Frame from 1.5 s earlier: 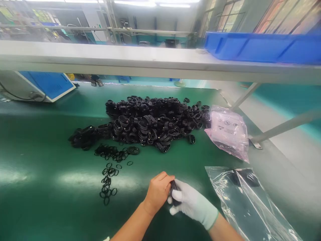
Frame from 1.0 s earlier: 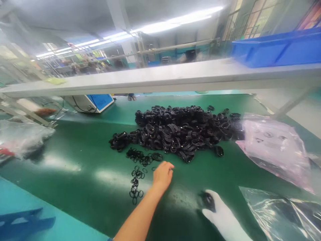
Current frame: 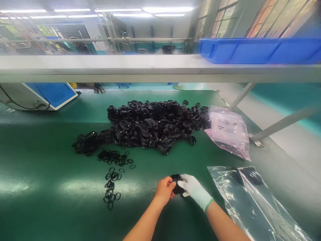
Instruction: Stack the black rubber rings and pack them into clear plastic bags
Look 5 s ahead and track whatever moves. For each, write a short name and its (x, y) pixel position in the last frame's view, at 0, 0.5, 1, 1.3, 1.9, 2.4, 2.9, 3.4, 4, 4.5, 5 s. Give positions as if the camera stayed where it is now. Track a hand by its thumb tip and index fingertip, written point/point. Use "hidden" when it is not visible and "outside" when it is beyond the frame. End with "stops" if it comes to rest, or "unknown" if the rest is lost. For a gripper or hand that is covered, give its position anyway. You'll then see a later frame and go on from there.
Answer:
stack of black rubber rings: (178, 184) (177, 183) (176, 182) (176, 183) (175, 183) (173, 183) (173, 183) (172, 181) (172, 183) (171, 184) (170, 181)
left hand: (175, 183)/(174, 186) (167, 167)/(169, 171) (162, 176)/(161, 172) (155, 180)/(164, 171) (171, 196)/(171, 176) (171, 199)/(171, 174) (171, 195)/(170, 173) (162, 153)/(162, 152) (156, 184)/(158, 167) (166, 200)/(166, 177) (170, 146)/(165, 139)
right hand: (178, 182)/(176, 178) (176, 186)/(175, 179) (176, 186)/(176, 178) (176, 186)/(176, 178) (177, 186)/(176, 179) (174, 184)/(176, 178) (172, 187)/(175, 180) (172, 188)/(175, 181) (171, 187)/(176, 182) (172, 187)/(176, 180) (169, 187)/(176, 181)

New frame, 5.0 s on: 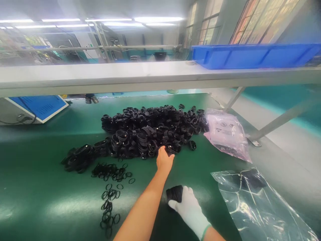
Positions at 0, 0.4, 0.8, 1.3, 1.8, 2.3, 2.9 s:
stack of black rubber rings: (175, 195) (176, 195) (174, 200) (174, 199) (177, 203) (173, 202) (169, 194)
left hand: (172, 156)/(166, 148) (163, 172)/(162, 165) (167, 199)/(167, 193) (168, 219)/(166, 189) (173, 225)/(167, 194) (171, 223)/(167, 194) (163, 211)/(165, 191)
right hand: (174, 203)/(181, 194) (174, 202)/(181, 194) (174, 201)/(182, 193) (172, 204)/(183, 189) (185, 195)/(181, 194) (170, 210)/(186, 187) (167, 206)/(183, 185)

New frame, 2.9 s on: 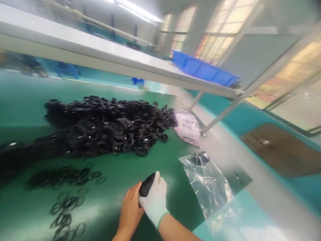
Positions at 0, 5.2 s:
stack of black rubber rings: (147, 185) (211, 144)
clear plastic bag: (211, 191) (212, 167)
left hand: (140, 204)/(142, 184) (191, 148)/(191, 148)

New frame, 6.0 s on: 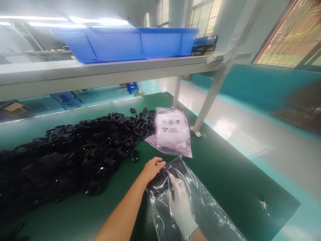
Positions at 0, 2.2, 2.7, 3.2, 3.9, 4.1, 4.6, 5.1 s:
stack of black rubber rings: (160, 178) (168, 189) stops
clear plastic bag: (186, 206) (180, 227) outside stops
heap of black rubber rings: hidden hidden hidden hidden (124, 130) (124, 131) (118, 156) (105, 196)
left hand: (163, 164)/(162, 162) (151, 195)/(151, 188) (112, 217)/(116, 212) (23, 190)/(31, 191) (107, 121)/(106, 121) (119, 123)/(117, 122) unknown
right hand: (173, 191)/(170, 175) (189, 218)/(189, 203) unknown

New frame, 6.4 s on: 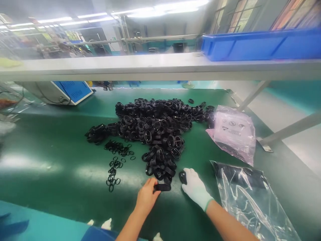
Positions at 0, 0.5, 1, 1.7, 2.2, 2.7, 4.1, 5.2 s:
stack of black rubber rings: (183, 177) (179, 207) (189, 204) (184, 200) (184, 199) (182, 199) (179, 198) (175, 199)
left hand: (155, 190)/(156, 185) (169, 201)/(180, 192) (152, 191)/(156, 183) (181, 192)/(177, 198) (175, 192)/(174, 194) (150, 205)/(162, 186) (167, 180)/(172, 174) (169, 215)/(170, 188)
right hand: (185, 185)/(184, 171) (181, 216)/(175, 196) (184, 204)/(184, 192) (184, 199)/(184, 189) (182, 201)/(183, 192) (182, 202)/(184, 189) (177, 203)/(183, 190) (177, 202)/(182, 190)

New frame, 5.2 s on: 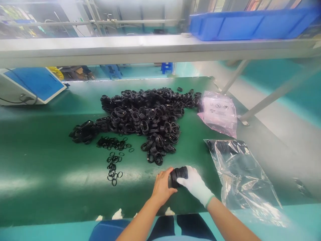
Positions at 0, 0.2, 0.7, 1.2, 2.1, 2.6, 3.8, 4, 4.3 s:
stack of black rubber rings: (179, 177) (177, 177) (178, 176) (175, 176) (178, 175) (176, 177) (174, 175) (174, 173) (219, 200)
left hand: (175, 192)/(172, 169) (176, 193)/(173, 170) (159, 169)/(162, 161) (167, 187)/(166, 176) (170, 191)/(169, 168) (169, 190)/(170, 168) (164, 184)/(168, 168) (166, 186)/(168, 168) (195, 185)/(195, 173)

